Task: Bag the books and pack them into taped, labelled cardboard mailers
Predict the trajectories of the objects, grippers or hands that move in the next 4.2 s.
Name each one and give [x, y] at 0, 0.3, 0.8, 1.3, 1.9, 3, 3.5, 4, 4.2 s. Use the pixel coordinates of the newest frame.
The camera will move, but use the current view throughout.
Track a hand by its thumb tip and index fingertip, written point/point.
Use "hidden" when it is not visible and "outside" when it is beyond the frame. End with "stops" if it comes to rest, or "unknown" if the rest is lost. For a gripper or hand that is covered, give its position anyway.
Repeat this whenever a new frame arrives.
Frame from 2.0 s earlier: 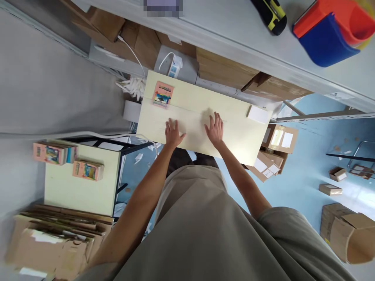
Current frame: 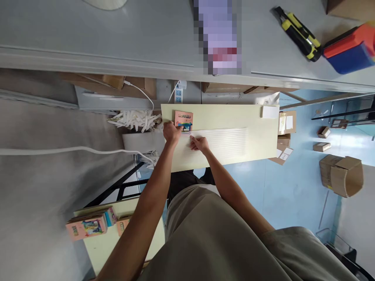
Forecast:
small pink book: [183, 121] [185, 109] [231, 141] [225, 142] [226, 142] [224, 140] stops
translucent white foam wrap: [208, 143] [210, 143] [204, 145] [204, 145] [210, 145] [222, 141] [223, 141] [226, 139] [227, 140]
left hand: [182, 125]/[176, 124] [181, 115]/[180, 117] [226, 141]/[222, 146] [218, 142]/[216, 143] [219, 142]/[217, 144] [214, 141]/[215, 143] [220, 139]/[215, 140] [217, 138]/[217, 137] [221, 140]/[219, 137]
right hand: [189, 135]/[191, 144] [188, 135]/[189, 143] [237, 141]/[232, 146] [231, 144]/[229, 146] [244, 141]/[243, 145] [228, 137]/[228, 135] [226, 131]/[227, 133] [227, 135]/[228, 137] [226, 135]/[227, 137]

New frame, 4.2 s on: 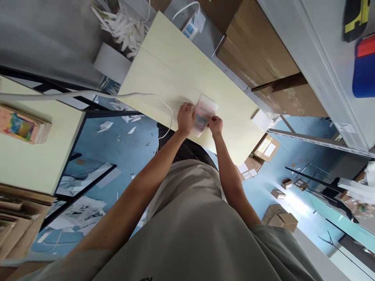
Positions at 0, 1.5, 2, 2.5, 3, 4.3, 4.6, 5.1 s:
small pink book: [203, 114] [181, 108] [187, 102] hidden hidden [182, 104] stops
translucent white foam wrap: [202, 114] [179, 108] [188, 100] [187, 98] hidden [184, 98] stops
yellow and black utility knife: [356, 17] [356, 17] [356, 17] [356, 17] outside [184, 99] stops
right hand: [207, 115]/[207, 119] [188, 100]/[189, 88] [194, 107]/[192, 104] outside [335, 11]/outside [177, 100]/[188, 96] stops

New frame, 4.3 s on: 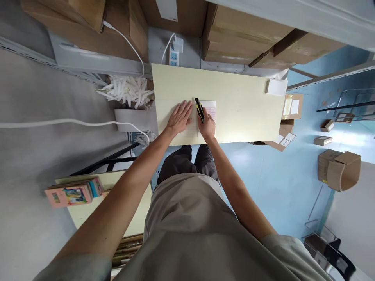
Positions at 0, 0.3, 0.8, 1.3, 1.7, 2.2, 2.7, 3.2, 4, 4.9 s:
small pink book: [209, 115] [209, 115] [209, 115] [209, 115] [209, 115] [209, 115] [209, 115] [209, 115] [204, 117] [269, 99]
translucent white foam wrap: [206, 112] [206, 112] [207, 112] [206, 114] [206, 118] [207, 119] [207, 119] [207, 119] [206, 117] [271, 102]
yellow and black utility knife: [200, 111] [199, 112] [199, 112] [198, 119] [198, 134] [203, 154] [238, 117] outside outside outside
left hand: [192, 119]/[195, 105] [194, 118]/[195, 104] [192, 118]/[193, 103] [192, 118]/[193, 103] [194, 118]/[193, 103] [192, 119]/[193, 103] [197, 115]/[200, 100] [282, 30]/outside [197, 127]/[195, 121] [257, 101]/[246, 102]
right hand: [199, 116]/[203, 107] [197, 116]/[202, 107] [198, 117]/[202, 108] [199, 125]/[201, 114] [199, 141]/[201, 129] [205, 160]/[204, 149] [236, 128]/[244, 115] outside [209, 120]/[210, 117] [268, 110]/[255, 105]

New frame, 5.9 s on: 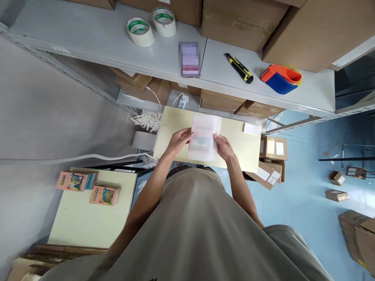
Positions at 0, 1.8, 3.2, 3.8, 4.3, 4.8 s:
small pink book: [204, 137] [171, 121] stops
translucent white foam wrap: [204, 137] [171, 121] stops
left hand: [196, 133]/[194, 131] [171, 128]/[169, 120] [101, 271]/[103, 259] outside outside outside
right hand: [213, 134]/[211, 140] [173, 126]/[176, 126] [131, 245]/[132, 231] outside/[96, 279] outside outside/[82, 244]

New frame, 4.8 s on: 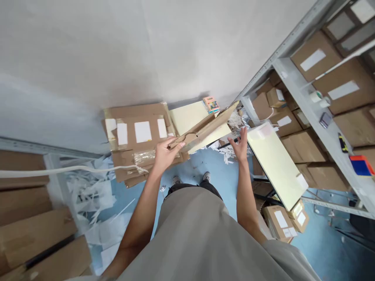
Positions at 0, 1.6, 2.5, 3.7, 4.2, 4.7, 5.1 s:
brown cardboard mailer box: [204, 129] [304, 153] [302, 155] [297, 154] stops
right hand: [229, 138]/[244, 125] [302, 165]/[297, 166] [309, 167]/[298, 169] [301, 163]/[302, 164] [305, 164]/[298, 164] stops

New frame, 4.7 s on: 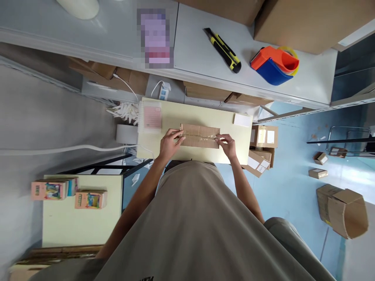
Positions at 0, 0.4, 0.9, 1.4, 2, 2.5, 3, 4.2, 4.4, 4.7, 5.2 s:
orange and blue tape dispenser: [275, 65] [275, 65] [275, 65] [275, 65] [275, 65] [271, 60] [215, 122] [184, 149] [185, 151] [195, 151] [177, 144]
left hand: [184, 135]/[184, 132] [182, 132]/[184, 131] [182, 131]/[183, 131] [183, 131]/[183, 131] [202, 118]/[207, 115] [246, 107]/[253, 104] [205, 139]/[203, 136] [176, 135]/[177, 139] [175, 138]/[177, 142] [164, 129]/[166, 135] [178, 135]/[180, 137]
right hand: [215, 138]/[216, 138] [216, 137]/[216, 137] [217, 137]/[216, 136] [218, 137]/[216, 137] [242, 115]/[242, 110] [260, 72]/[271, 63] [206, 131]/[207, 129] [181, 158]/[194, 154] [185, 158]/[199, 156] [194, 158]/[213, 158] [174, 148]/[197, 150]

